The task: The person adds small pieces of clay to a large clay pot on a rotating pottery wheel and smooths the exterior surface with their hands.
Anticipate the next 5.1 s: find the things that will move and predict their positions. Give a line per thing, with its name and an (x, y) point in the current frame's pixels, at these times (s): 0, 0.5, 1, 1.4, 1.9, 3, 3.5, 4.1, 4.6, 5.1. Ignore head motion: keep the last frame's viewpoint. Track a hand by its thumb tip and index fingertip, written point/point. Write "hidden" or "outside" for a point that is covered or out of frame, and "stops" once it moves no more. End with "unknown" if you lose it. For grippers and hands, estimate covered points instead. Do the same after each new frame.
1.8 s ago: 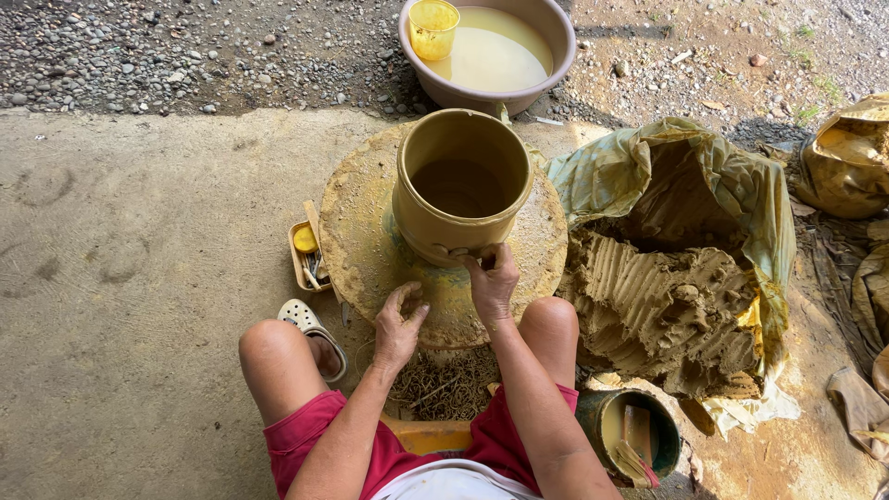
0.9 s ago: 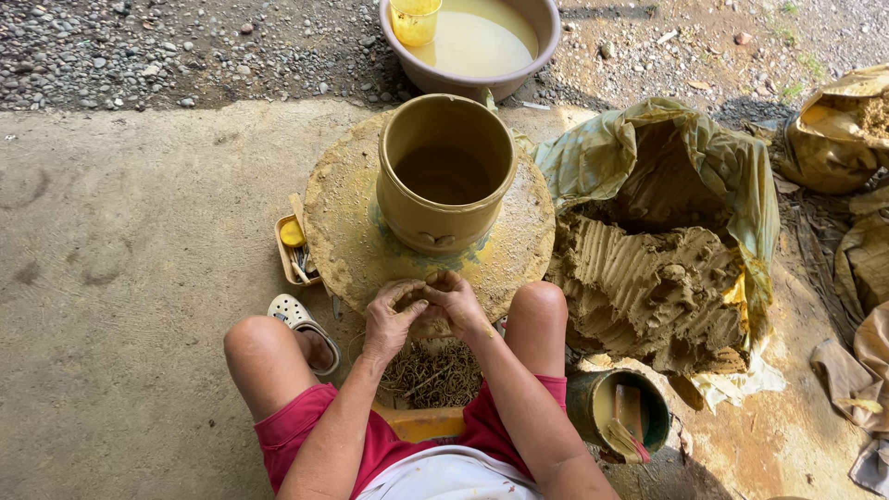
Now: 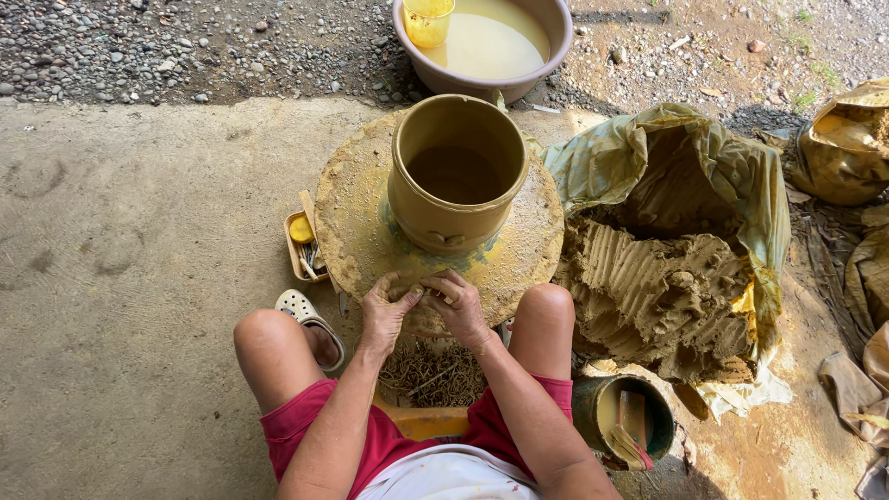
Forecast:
small clay decoration piece: hidden hidden hidden hidden hidden (429, 291) (421, 289) (429, 292) (428, 294) (469, 247)
left hand: (416, 290)/(412, 276) (421, 293)/(413, 274) (416, 290)/(404, 266) (418, 294)/(406, 267) (420, 293)/(403, 262) (426, 298)/(398, 251) (421, 294)/(393, 253) (422, 292)/(419, 275) (417, 293)/(410, 272) (400, 319)/(373, 276)
right hand: (424, 300)/(421, 279) (426, 302)/(422, 284) (423, 308)/(424, 276) (425, 305)/(423, 284) (426, 303)/(424, 284) (431, 300)/(430, 281) (426, 303)/(424, 283) (428, 300)/(430, 281) (438, 302)/(431, 286) (462, 246)/(466, 237)

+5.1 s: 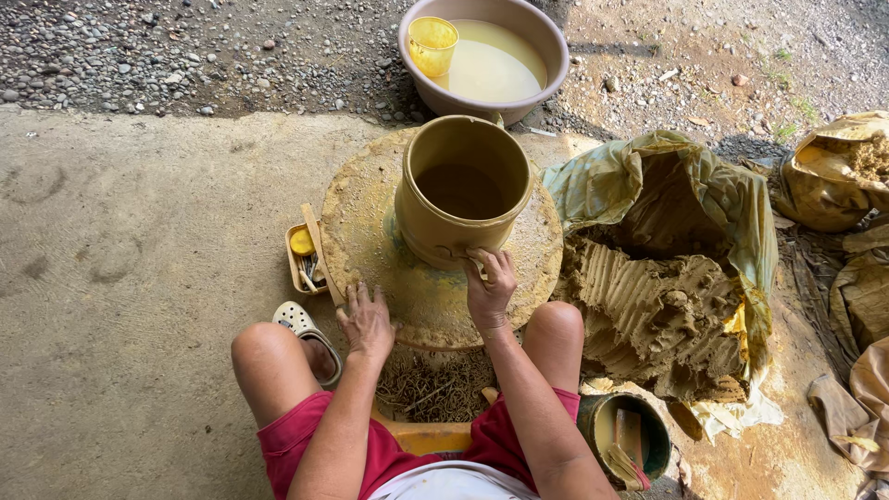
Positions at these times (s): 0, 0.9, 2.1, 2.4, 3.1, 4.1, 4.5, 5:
left hand: (399, 329)/(373, 286) (405, 330)/(377, 288) (412, 330)/(379, 292) (323, 302)/(290, 285) (398, 331)/(388, 275) (394, 317)/(372, 268) (398, 319)/(379, 270) (402, 321)/(387, 271)
right hand: (465, 257)/(469, 249) (461, 251)/(488, 244) (458, 243)/(509, 238) (558, 232)/(572, 210) (617, 415)/(606, 396) (467, 290)/(493, 250) stops

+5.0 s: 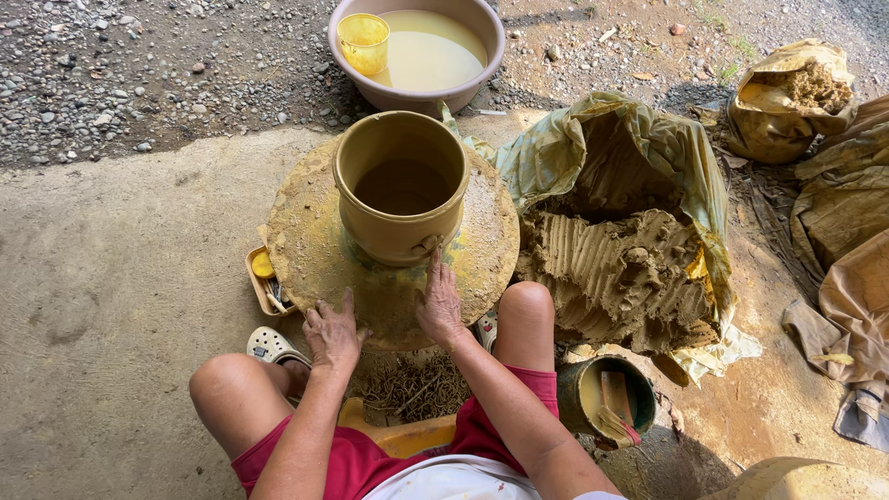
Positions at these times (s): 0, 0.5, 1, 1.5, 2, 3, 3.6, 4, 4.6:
left hand: (367, 333)/(343, 287) (367, 337)/(342, 290) (367, 335)/(340, 288) (368, 337)/(339, 288) (366, 336)/(336, 287) (341, 328)/(305, 283) (340, 333)/(310, 286) (346, 321)/(305, 279) (355, 329)/(316, 284)
right hand: (420, 294)/(442, 247) (433, 258)/(481, 239) (428, 245)/(477, 232) (425, 257)/(486, 234) (415, 254)/(478, 222) (486, 242)/(492, 239) (592, 398)/(596, 388) (635, 294)/(641, 296) (440, 290)/(454, 245)

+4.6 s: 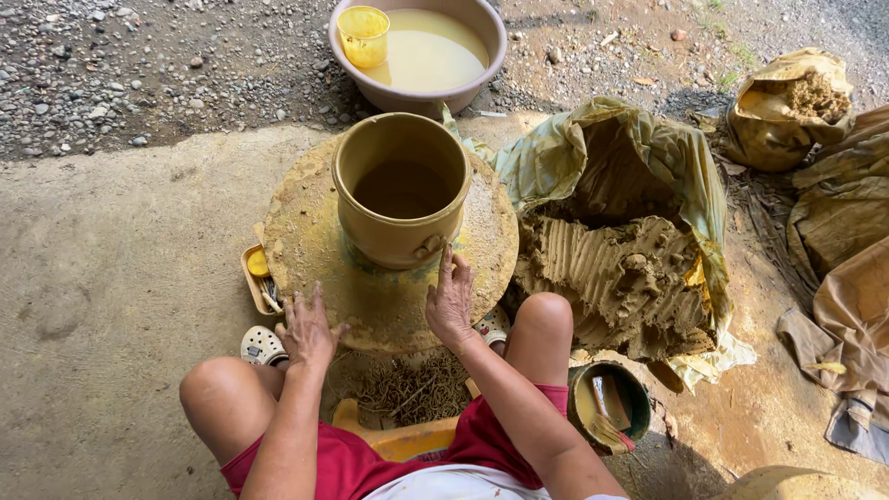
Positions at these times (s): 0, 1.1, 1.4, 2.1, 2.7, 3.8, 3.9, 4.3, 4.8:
right hand: (436, 288)/(451, 242) (437, 250)/(449, 249) (435, 250)/(448, 250) (440, 280)/(449, 243) (440, 276)/(451, 234) (441, 279)/(427, 240) (441, 284)/(425, 244) (443, 291)/(413, 255) (416, 251)/(467, 217)

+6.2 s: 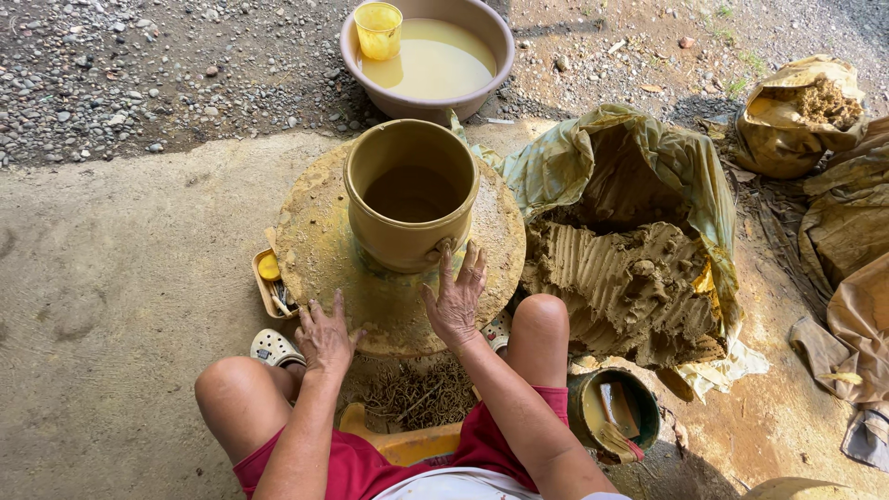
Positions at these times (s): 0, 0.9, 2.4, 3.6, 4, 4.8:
left hand: (364, 333)/(334, 289) (364, 332)/(333, 289) (366, 333)/(334, 291) (367, 336)/(334, 292) (361, 327)/(327, 292) (352, 316)/(311, 284)
right hand: (421, 284)/(446, 246) (421, 279)/(440, 240) (430, 277)/(456, 244) (439, 253)/(482, 230) (417, 280)/(455, 246) (470, 255)/(477, 239)

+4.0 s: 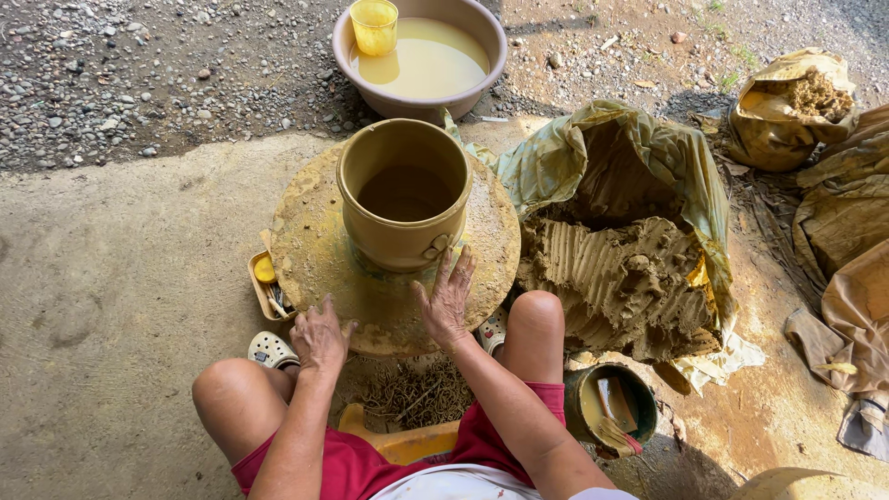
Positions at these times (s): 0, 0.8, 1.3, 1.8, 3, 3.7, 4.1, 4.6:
small lump of clay: hidden hidden hidden hidden (301, 214) (301, 214) (326, 258) (357, 311)
left hand: (358, 328)/(324, 293) (349, 317)/(308, 285) (347, 321)/(305, 286) (348, 321)/(308, 286) (444, 403)/(428, 356) (376, 346)/(330, 345) (419, 373)/(379, 342) (425, 375)/(377, 343)
right hand: (414, 280)/(451, 246) (466, 255)/(473, 239) (468, 236)/(493, 229) (461, 229)/(490, 215) (438, 270)/(455, 240) (418, 270)/(426, 278) (334, 328)/(320, 301) (366, 317)/(350, 306)

